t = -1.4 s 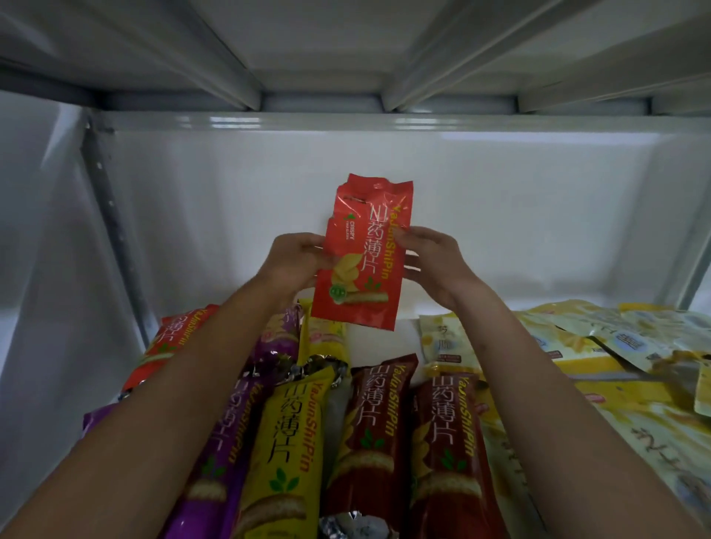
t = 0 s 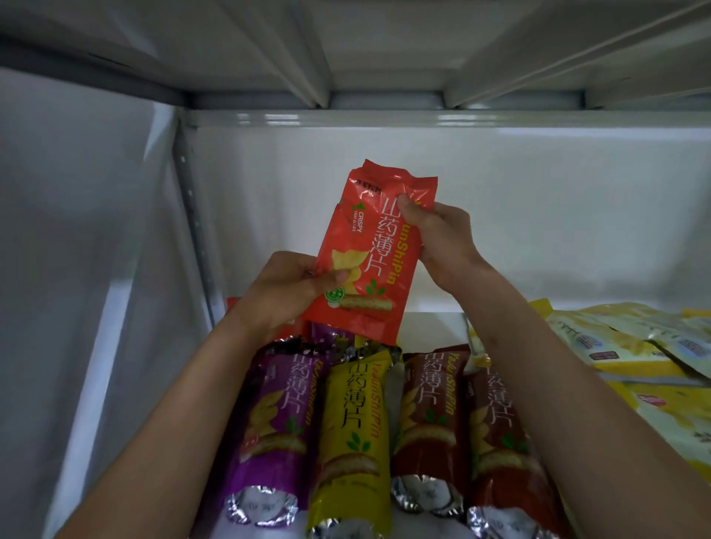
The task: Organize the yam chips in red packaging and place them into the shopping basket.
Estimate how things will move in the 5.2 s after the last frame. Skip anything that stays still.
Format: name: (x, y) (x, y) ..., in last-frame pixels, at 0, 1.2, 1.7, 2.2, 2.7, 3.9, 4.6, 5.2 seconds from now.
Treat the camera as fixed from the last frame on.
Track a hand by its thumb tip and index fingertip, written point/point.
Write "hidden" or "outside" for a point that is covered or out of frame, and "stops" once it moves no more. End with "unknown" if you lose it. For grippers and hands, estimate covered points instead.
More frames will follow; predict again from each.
red yam chips packet: (372, 251) hidden hidden hidden outside outside outside outside

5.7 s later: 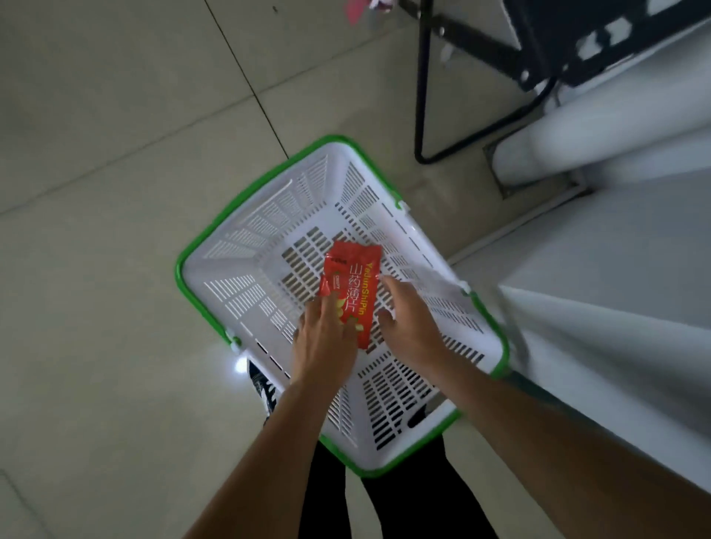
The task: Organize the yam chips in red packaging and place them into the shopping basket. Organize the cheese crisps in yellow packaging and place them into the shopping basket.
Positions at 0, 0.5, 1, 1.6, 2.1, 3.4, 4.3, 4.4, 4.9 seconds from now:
left hand: (350, 316)/(337, 287) (416, 224)/(363, 126) unknown
right hand: (377, 306)/(377, 283) (516, 233)/(536, 159) unknown

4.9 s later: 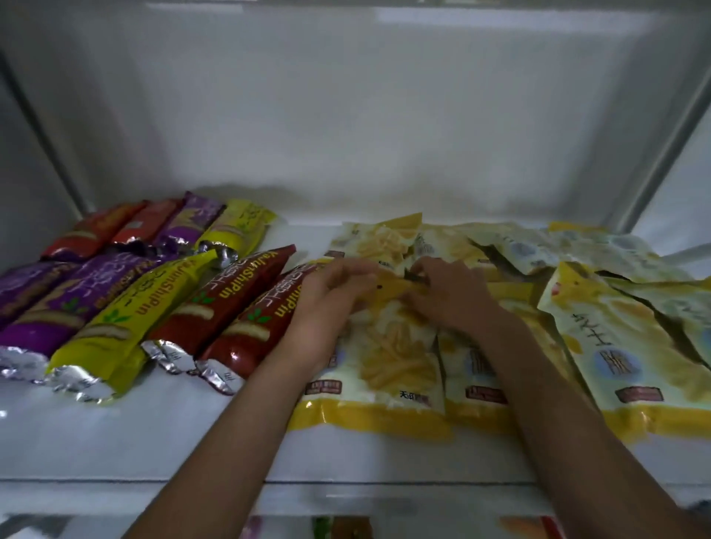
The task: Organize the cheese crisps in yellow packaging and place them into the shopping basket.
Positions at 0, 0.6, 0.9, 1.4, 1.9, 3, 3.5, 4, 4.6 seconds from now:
yellow cheese crisps pouch: (375, 353) (394, 325) (407, 249) (391, 247) (387, 246) (383, 238) (373, 228) (368, 220) (373, 215)
left hand: (375, 279)/(381, 272) (370, 265)/(344, 218) (371, 227)/(368, 221) (350, 223)/(357, 226) (357, 219)/(357, 223) (340, 222)/(352, 215) (355, 219)/(349, 216) (361, 223)/(354, 213) (351, 216)/(359, 221)
right hand: (398, 290)/(408, 275) (438, 235)/(433, 233) (453, 167)/(453, 171) (405, 222)/(408, 225) (409, 223)/(404, 220) (402, 222)/(393, 232) (391, 231)/(387, 240) (389, 240)/(384, 239) (395, 240)/(393, 238)

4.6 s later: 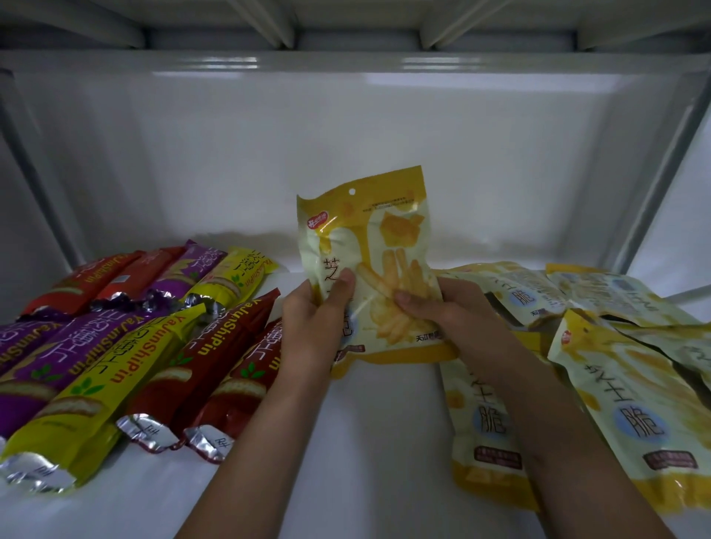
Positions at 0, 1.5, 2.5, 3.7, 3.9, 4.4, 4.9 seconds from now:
yellow cheese crisps pouch: (372, 270) (368, 235) (387, 248) (414, 256) (404, 255) (410, 269) (401, 281)
left hand: (350, 269)/(357, 274) (364, 275)/(354, 263) (370, 291)/(371, 275) (380, 295)/(383, 289) (387, 291)/(384, 282) (379, 293)/(385, 293) (372, 283)/(375, 278)
right hand: (396, 294)/(393, 290) (399, 279)/(396, 275) (408, 271)/(400, 272) (421, 265)/(415, 264) (426, 258)/(416, 258) (434, 255)/(425, 258) (423, 266)/(417, 261)

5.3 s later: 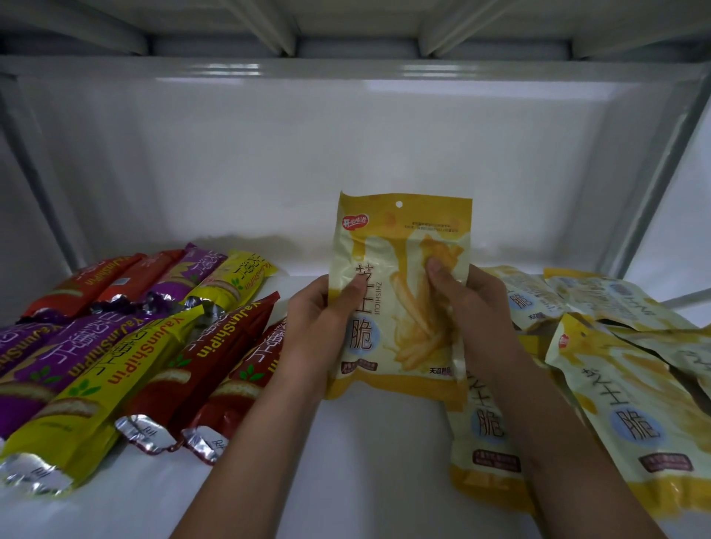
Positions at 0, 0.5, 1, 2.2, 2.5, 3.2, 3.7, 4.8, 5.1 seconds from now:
yellow cheese crisps pouch: (399, 295) (392, 298) (391, 305) (391, 284) (378, 273) (368, 257) (379, 262) (378, 261) (383, 255)
left hand: (362, 280)/(370, 284) (333, 278)/(350, 270) (330, 261)/(354, 271) (373, 282)/(370, 275) (367, 280)/(343, 270) (360, 266)/(344, 270) (352, 269)/(363, 272) (366, 282)/(365, 271) (367, 297)/(368, 280)
right hand: (429, 260)/(418, 264) (425, 262)/(413, 260) (433, 254)/(415, 277) (405, 274)/(392, 255) (400, 266)/(386, 270) (415, 264)/(401, 280) (408, 270)/(399, 265) (402, 276)/(398, 276) (412, 274)/(404, 273)

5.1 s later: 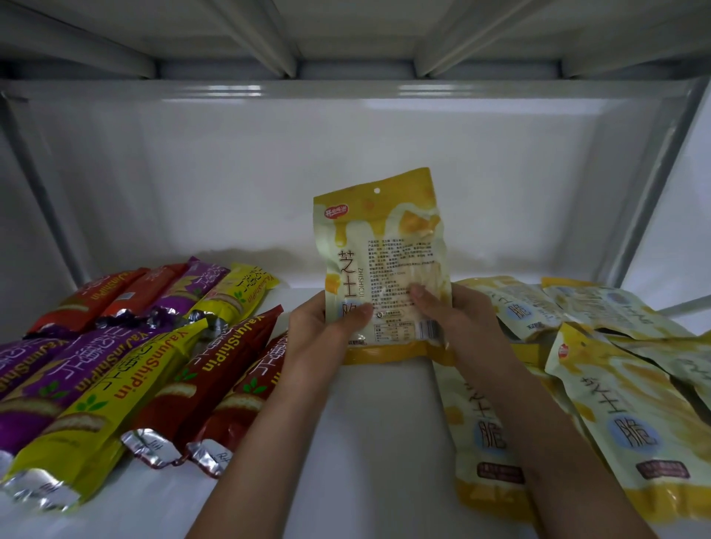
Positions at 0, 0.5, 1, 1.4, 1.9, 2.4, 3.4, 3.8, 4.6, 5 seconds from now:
yellow cheese crisps pouch: (383, 269) (381, 280) (384, 282) (393, 287) (394, 295) (390, 303) (384, 326) (389, 337) (383, 361) (380, 387)
left hand: (369, 309)/(369, 293) (381, 307)/(373, 287) (361, 301)/(366, 291) (370, 300)/(371, 294) (365, 297)/(371, 297) (355, 292)/(362, 285) (348, 286)/(360, 288) (357, 284)/(366, 289) (333, 291)/(355, 291) (335, 313)/(330, 294)
right hand: (412, 287)/(404, 286) (408, 290)/(398, 288) (410, 286)/(404, 285) (418, 281)/(409, 283) (418, 282)/(411, 285) (412, 284)/(406, 282) (425, 276)/(412, 278) (422, 283)/(415, 280) (420, 277)/(403, 295) (407, 315)/(403, 326)

